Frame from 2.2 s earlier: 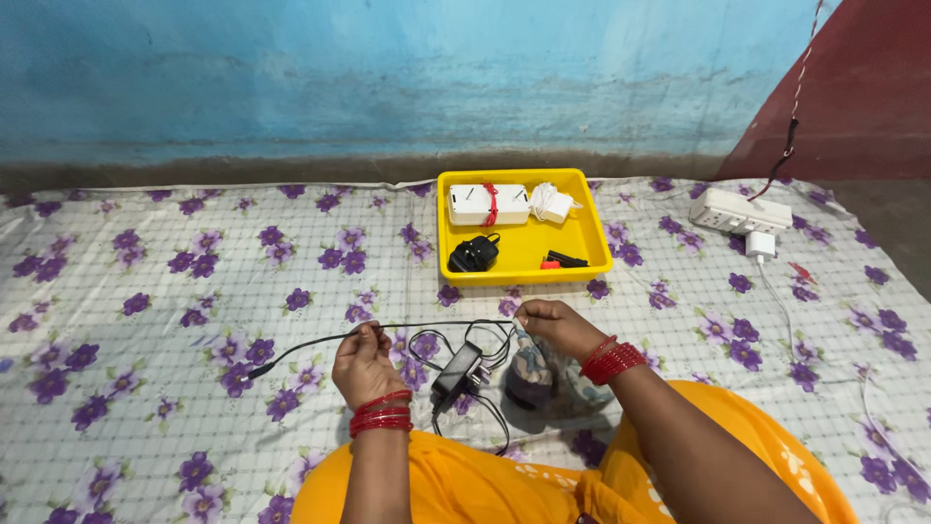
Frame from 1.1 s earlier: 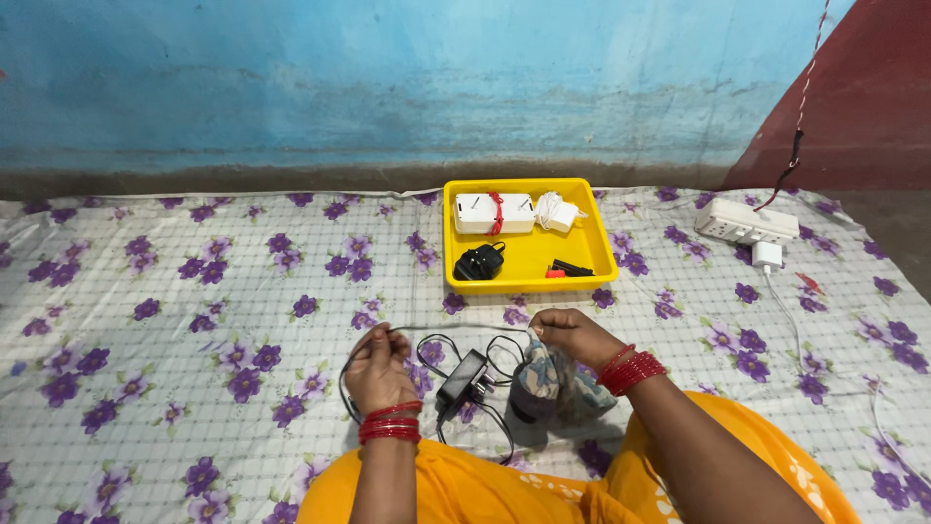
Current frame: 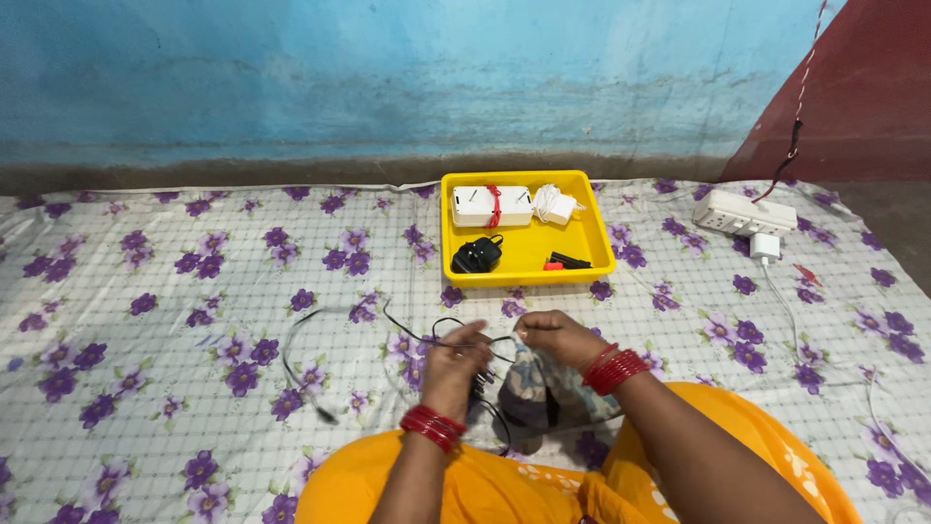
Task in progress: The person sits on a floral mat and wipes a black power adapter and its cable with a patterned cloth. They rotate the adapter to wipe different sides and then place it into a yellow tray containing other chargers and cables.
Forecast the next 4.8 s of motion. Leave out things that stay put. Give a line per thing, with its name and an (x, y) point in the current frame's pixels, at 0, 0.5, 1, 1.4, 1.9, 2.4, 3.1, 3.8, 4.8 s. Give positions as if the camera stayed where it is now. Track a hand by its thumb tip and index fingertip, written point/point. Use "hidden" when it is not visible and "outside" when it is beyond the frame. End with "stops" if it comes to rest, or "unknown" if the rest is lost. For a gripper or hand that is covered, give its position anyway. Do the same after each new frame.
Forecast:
black power adapter with cable: (476, 380) (469, 368) (468, 375) (481, 368) (473, 383) (534, 403) (516, 414) (454, 355) (468, 342)
patterned cloth: (543, 390) (525, 393) (556, 389) (529, 392) (550, 388) (571, 378) (549, 394) (568, 378) (551, 408)
left hand: (484, 348)/(486, 325) (455, 331)/(455, 334) (394, 328)/(394, 320) (494, 352)/(494, 337) (425, 335)/(430, 330) (366, 346)/(350, 341) (478, 349)/(483, 341) (362, 351)/(348, 331) (425, 342)/(438, 332)
right hand: (520, 337)/(517, 342) (503, 343)/(503, 351) (539, 329)/(533, 335) (514, 335)/(512, 344) (528, 335)/(524, 340) (555, 319)/(548, 327) (521, 342)/(519, 348) (548, 319)/(544, 335) (509, 358)/(503, 366)

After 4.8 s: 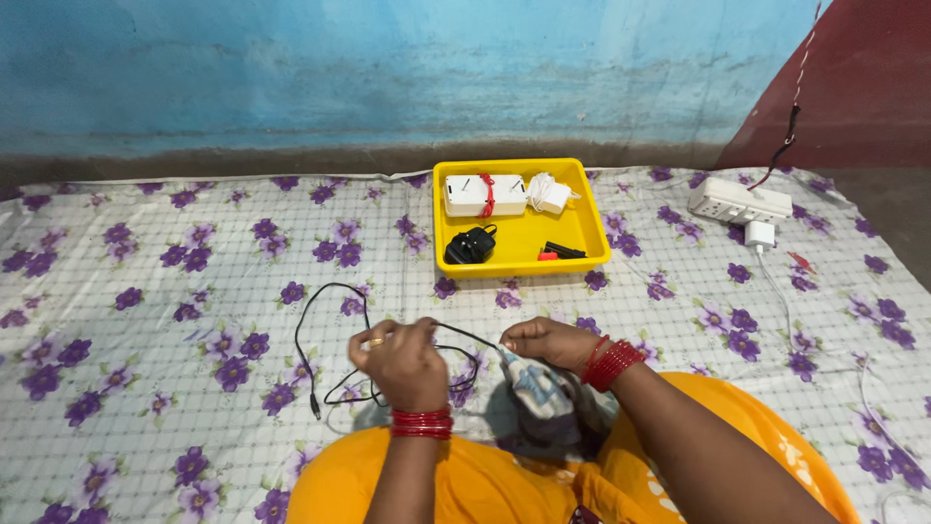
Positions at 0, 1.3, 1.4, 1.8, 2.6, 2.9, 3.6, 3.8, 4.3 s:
black power adapter with cable: (463, 333) (503, 354) (497, 348) (490, 352) (481, 354) (471, 352) (481, 358) (464, 350) (433, 340)
patterned cloth: (547, 399) (552, 340) (553, 335) (535, 343) (527, 359) (527, 374) (517, 379) (509, 375) (516, 370)
left hand: (418, 334)/(432, 323) (526, 384)/(503, 326) (517, 375)/(492, 321) (508, 354)/(483, 318) (493, 354)/(476, 316) (479, 347)/(467, 311) (488, 352)/(482, 316) (465, 341)/(462, 309) (426, 324)/(430, 306)
right hand: (505, 348)/(499, 357) (560, 265)/(544, 268) (572, 259)/(559, 260) (543, 279)/(524, 283) (506, 314)/(514, 302) (517, 305)/(520, 303) (511, 310)/(502, 304) (515, 370)/(507, 341) (545, 316)/(556, 296)

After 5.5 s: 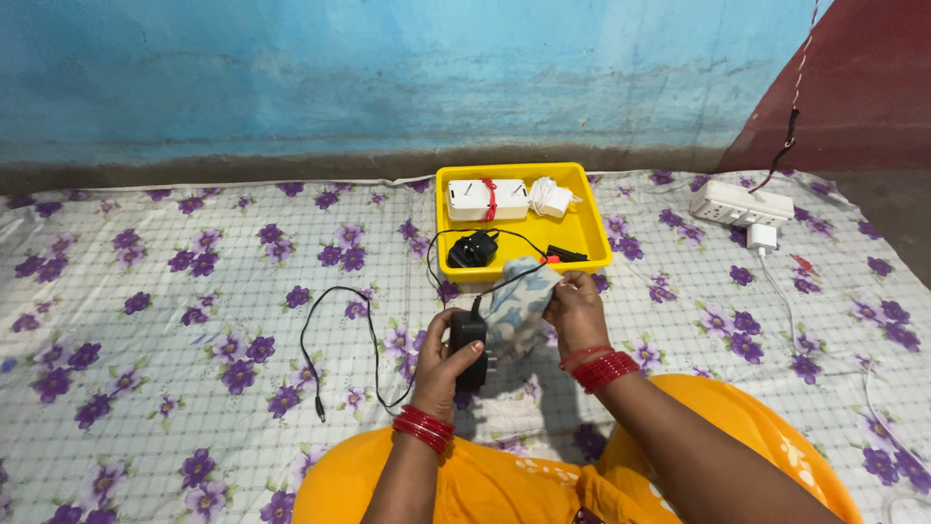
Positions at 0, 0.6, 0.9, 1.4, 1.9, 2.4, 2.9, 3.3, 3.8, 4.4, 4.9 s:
black power adapter with cable: (468, 349) (459, 343) (467, 344) (472, 345) (487, 361) (472, 354) (474, 362) (461, 356) (472, 371) (473, 371) (478, 365)
patterned cloth: (516, 311) (493, 304) (498, 363) (495, 390) (478, 328) (507, 373) (498, 353) (501, 387) (498, 353) (503, 364) (507, 370)
left hand: (479, 345)/(462, 313) (489, 347)/(452, 311) (493, 355)/(464, 320) (489, 348)/(468, 318) (485, 350)/(485, 334) (467, 338)/(465, 331) (457, 333)/(471, 329) (437, 329)/(461, 328) (449, 335)/(468, 330) stops
right hand: (557, 283)/(556, 277) (487, 336)/(478, 320) (501, 326)/(497, 320) (493, 343)/(492, 315) (517, 331)/(500, 310) (503, 331)/(495, 317) (486, 350)/(483, 339) (502, 355)/(479, 343) (500, 351)/(471, 347) (500, 356)/(469, 345) (513, 340)/(483, 323)

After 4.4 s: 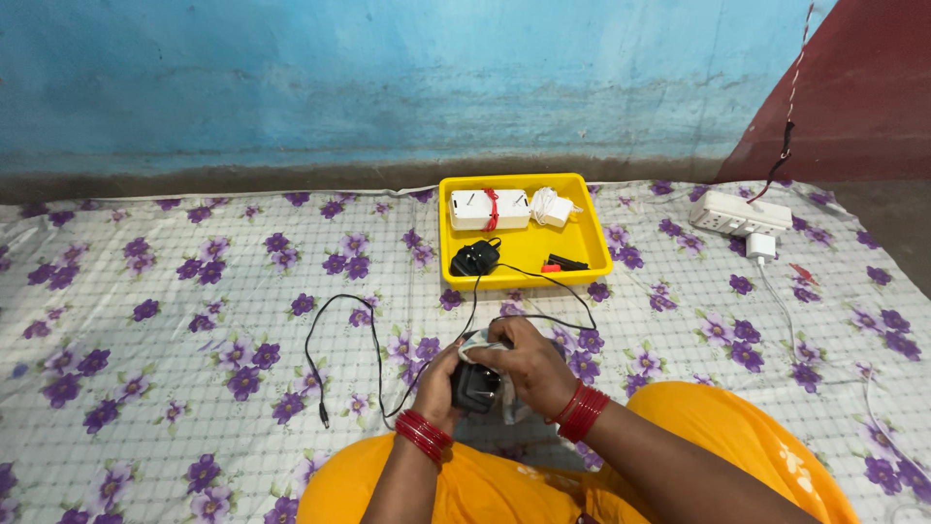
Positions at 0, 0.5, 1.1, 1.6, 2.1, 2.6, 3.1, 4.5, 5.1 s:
black power adapter with cable: (474, 378) (479, 373) (467, 362) (472, 370) (475, 370) (477, 370) (475, 378) (470, 368) (456, 358)
patterned cloth: (503, 371) (508, 377) (502, 383) (501, 383) (503, 379) (506, 380) (501, 384) (496, 401) (493, 404)
left hand: (453, 346)/(470, 334) (458, 343)/(472, 334) (437, 337)/(461, 328) (441, 339)/(467, 335) (446, 338)/(468, 332) (447, 336)/(469, 332) (443, 338)/(472, 342) (448, 334)/(465, 334) (424, 334)/(450, 335)
right hand: (500, 364)/(470, 352) (513, 348)/(484, 331) (511, 361)/(475, 351) (505, 361)/(469, 350) (514, 357)/(474, 341) (506, 356)/(476, 338) (495, 368)/(482, 367) (510, 368)/(480, 360) (492, 364)/(476, 345)

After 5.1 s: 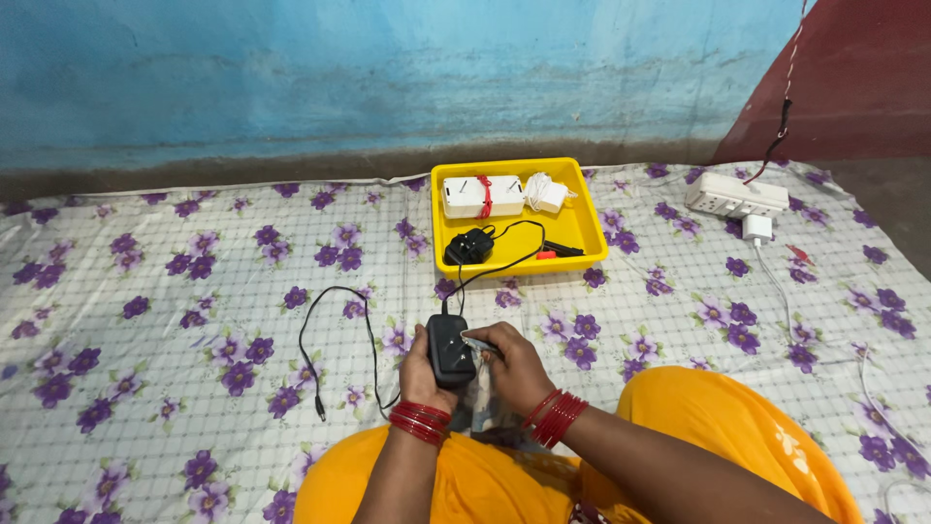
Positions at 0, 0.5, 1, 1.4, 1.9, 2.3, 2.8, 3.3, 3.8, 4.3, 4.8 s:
black power adapter with cable: (449, 349) (432, 347) (438, 346) (441, 353) (441, 345) (457, 359) (457, 360) (469, 361) stops
left hand: (417, 326)/(444, 326) (393, 336)/(419, 328) (400, 332)/(427, 325) (408, 334)/(418, 328) (406, 329)/(425, 323) (433, 326)/(444, 321) (436, 326)/(443, 322) (438, 326)/(459, 319) (446, 326)/(448, 322) (444, 333)/(455, 328) (444, 338)/(452, 333)
right hand: (486, 355)/(469, 336) (482, 373)/(465, 357) (493, 362)/(469, 351) (476, 362)/(459, 346) (490, 336)/(486, 322) (477, 351)/(475, 341) (477, 358)/(472, 343) (480, 354)/(466, 344) (479, 345)/(467, 327) (487, 335)/(477, 316) (488, 334)/(473, 311)

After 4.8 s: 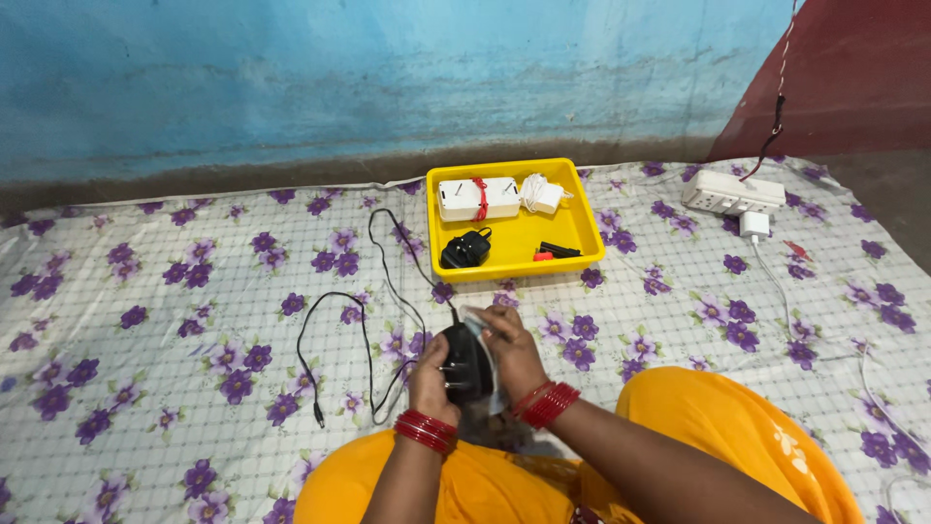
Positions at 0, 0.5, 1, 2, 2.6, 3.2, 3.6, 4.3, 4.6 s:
black power adapter with cable: (464, 364) (443, 359) (471, 368) (473, 357) (471, 353) (432, 339) (434, 345) (456, 343) (472, 361)
patterned cloth: (495, 383) (469, 395) (496, 396) (501, 392) (498, 388) (471, 345) (470, 370) (496, 379) (503, 386)
left hand: (439, 340)/(449, 335) (415, 333)/(426, 330) (480, 354)/(468, 348) (470, 346)/(468, 327) (452, 337)/(460, 334) (418, 330)/(434, 330) (411, 334)/(429, 331) (429, 332)/(448, 322) (442, 336)/(464, 333)
right hand: (484, 336)/(468, 312) (471, 369)/(445, 344) (487, 343)/(469, 328) (491, 332)/(479, 317) (493, 329)/(474, 305) (471, 370)/(438, 353) (488, 365)/(459, 361) (486, 341)/(484, 327) (488, 327)/(482, 312)

